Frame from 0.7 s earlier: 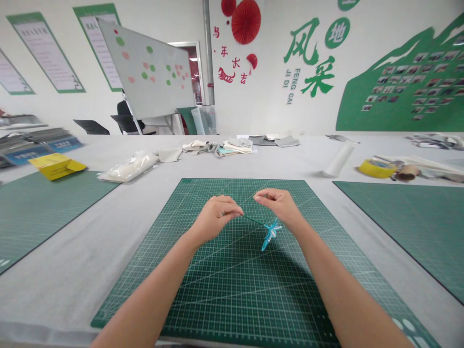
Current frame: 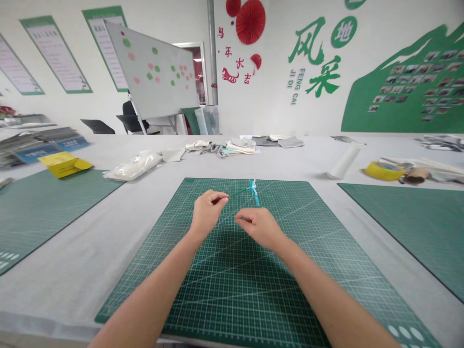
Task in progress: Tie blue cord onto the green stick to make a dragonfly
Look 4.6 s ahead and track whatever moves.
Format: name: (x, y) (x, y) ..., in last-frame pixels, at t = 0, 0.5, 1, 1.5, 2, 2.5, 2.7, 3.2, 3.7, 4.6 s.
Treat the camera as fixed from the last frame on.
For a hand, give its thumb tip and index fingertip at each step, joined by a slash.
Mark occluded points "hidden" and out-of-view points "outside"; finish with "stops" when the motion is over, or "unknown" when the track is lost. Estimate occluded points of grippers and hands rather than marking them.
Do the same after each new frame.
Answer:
green stick with blue cord dragonfly: (248, 189) (239, 204) (269, 230) (249, 186) (248, 193) (255, 213) (260, 222) (264, 200) (250, 187) (257, 192)
left hand: (226, 199)/(229, 199) (232, 203)/(235, 203) (243, 215)/(249, 219) (229, 199)/(231, 199) (225, 200)/(229, 200) (235, 207)/(239, 208) (239, 212)/(243, 214) (238, 206)/(242, 204) (236, 205)/(237, 202) (243, 212)/(243, 209)
right hand: (238, 219)/(236, 226) (248, 207)/(241, 208) (259, 199)/(258, 202) (243, 216)/(241, 220) (239, 218)/(236, 225) (256, 200)/(250, 201) (257, 198)/(255, 199) (250, 207)/(252, 208) (247, 209)/(245, 202) (249, 200)/(250, 202)

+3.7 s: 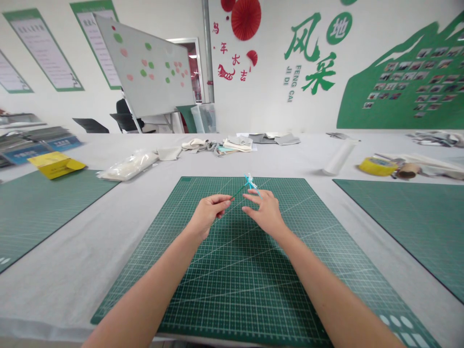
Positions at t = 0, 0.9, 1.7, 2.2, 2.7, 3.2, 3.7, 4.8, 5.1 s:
green stick with blue cord dragonfly: (246, 185) (253, 189) (248, 184) (230, 173) (237, 177) (245, 184) (253, 196) (256, 195) (245, 186)
left hand: (232, 203)/(234, 200) (240, 209)/(240, 207) (237, 206)/(236, 203) (223, 196)/(223, 192) (228, 200)/(228, 196) (233, 204)/(234, 201) (230, 205)/(234, 204) (232, 202)/(234, 203) (226, 198)/(227, 197)
right hand: (244, 206)/(242, 200) (245, 197)/(247, 199) (239, 205)/(235, 201) (275, 189)/(276, 195) (259, 195)/(258, 185) (235, 208)/(234, 204) (246, 206)/(244, 213) (243, 211)/(245, 216) (236, 218)/(236, 224)

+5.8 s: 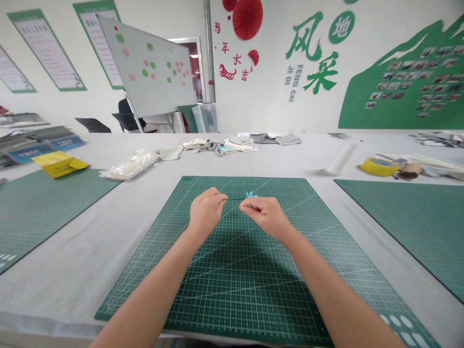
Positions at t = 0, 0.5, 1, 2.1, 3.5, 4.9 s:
green stick with blue cord dragonfly: (246, 197) (260, 224) (264, 203) (255, 214) (245, 191) (248, 187)
left hand: (226, 199)/(231, 200) (236, 210)/(241, 214) (237, 206)/(239, 207) (231, 206)/(237, 208) (221, 196)/(226, 197) (226, 197)/(228, 196)
right hand: (243, 208)/(241, 215) (255, 195)/(254, 199) (244, 207)/(245, 211) (253, 197)/(249, 202) (235, 215)/(233, 224) (237, 214)/(236, 221)

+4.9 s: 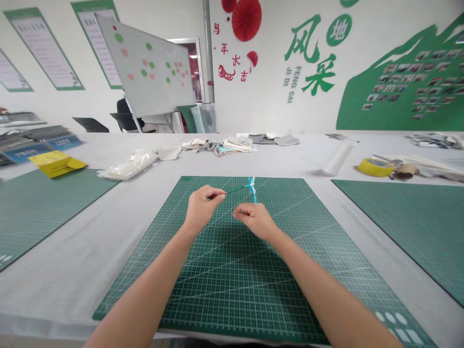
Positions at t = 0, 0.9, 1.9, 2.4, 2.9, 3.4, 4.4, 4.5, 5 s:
green stick with blue cord dragonfly: (246, 187) (253, 219) (265, 209) (241, 181) (229, 174) (248, 188) (236, 201) (246, 207) (259, 224)
left hand: (224, 196)/(227, 196) (233, 209)/(237, 212) (235, 205)/(242, 205) (220, 193)/(223, 191) (212, 189)/(213, 185) (227, 198)/(231, 195) (227, 200)/(232, 200) (230, 203)/(234, 204) (237, 211)/(241, 215)
right hand: (236, 213)/(235, 220) (248, 199)/(242, 201) (245, 207)/(247, 210) (285, 186)/(286, 190) unknown

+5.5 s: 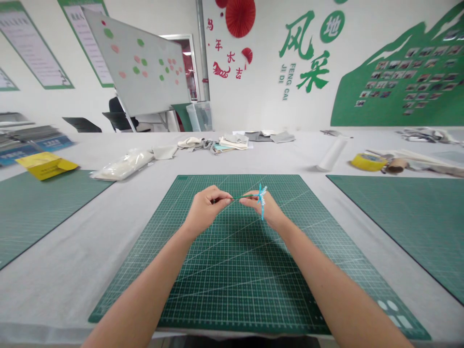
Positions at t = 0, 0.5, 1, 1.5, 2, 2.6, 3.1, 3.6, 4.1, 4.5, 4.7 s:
green stick with blue cord dragonfly: (257, 196) (239, 179) (241, 187) (236, 198) (259, 221) (259, 195) (241, 175) (249, 205) (266, 208) (261, 192) (252, 186)
left hand: (229, 200)/(233, 201) (217, 192)/(219, 192) (217, 193)/(221, 193) (216, 195)/(222, 195) (234, 207)/(238, 212) (230, 199)/(234, 200) (217, 188)/(221, 187) (230, 198)/(234, 201) (237, 204)/(241, 207) (234, 201)/(238, 199) (230, 198)/(234, 195)
right hand: (240, 201)/(240, 203) (232, 212)/(233, 217) (235, 206)/(229, 209) (246, 194)/(240, 195) (257, 184)/(255, 188) (243, 198)/(243, 203) (236, 209)/(236, 219) (252, 199)/(247, 205) (256, 194)/(255, 200) (250, 205)/(251, 211) (250, 205)/(248, 207)

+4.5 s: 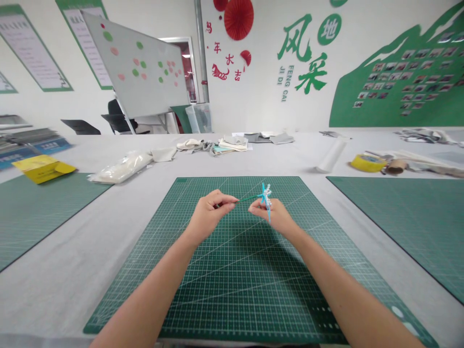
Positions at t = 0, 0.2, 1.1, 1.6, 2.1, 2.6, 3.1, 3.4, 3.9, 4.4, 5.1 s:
green stick with blue cord dragonfly: (261, 195) (252, 189) (249, 187) (235, 180) (222, 174) (245, 189) (248, 192) (249, 198) (243, 215) (257, 236) (249, 191)
left hand: (233, 205)/(238, 202) (230, 202)/(233, 198) (232, 203)/(234, 200) (221, 198)/(221, 194) (212, 192)/(212, 189) (228, 203)/(230, 199) (227, 205)/(231, 202) (225, 205)/(230, 204) (225, 205)/(231, 208) (235, 215)/(240, 219) (229, 203)/(230, 202)
right hand: (249, 208)/(251, 214) (250, 208)/(248, 211) (235, 208)/(232, 207) (278, 205)/(279, 213) (331, 198)/(330, 201) (224, 212)/(226, 196) (238, 216)/(238, 223) (242, 213)/(240, 220) (245, 207)/(239, 207) (248, 206)/(248, 208) (235, 215)/(235, 218)

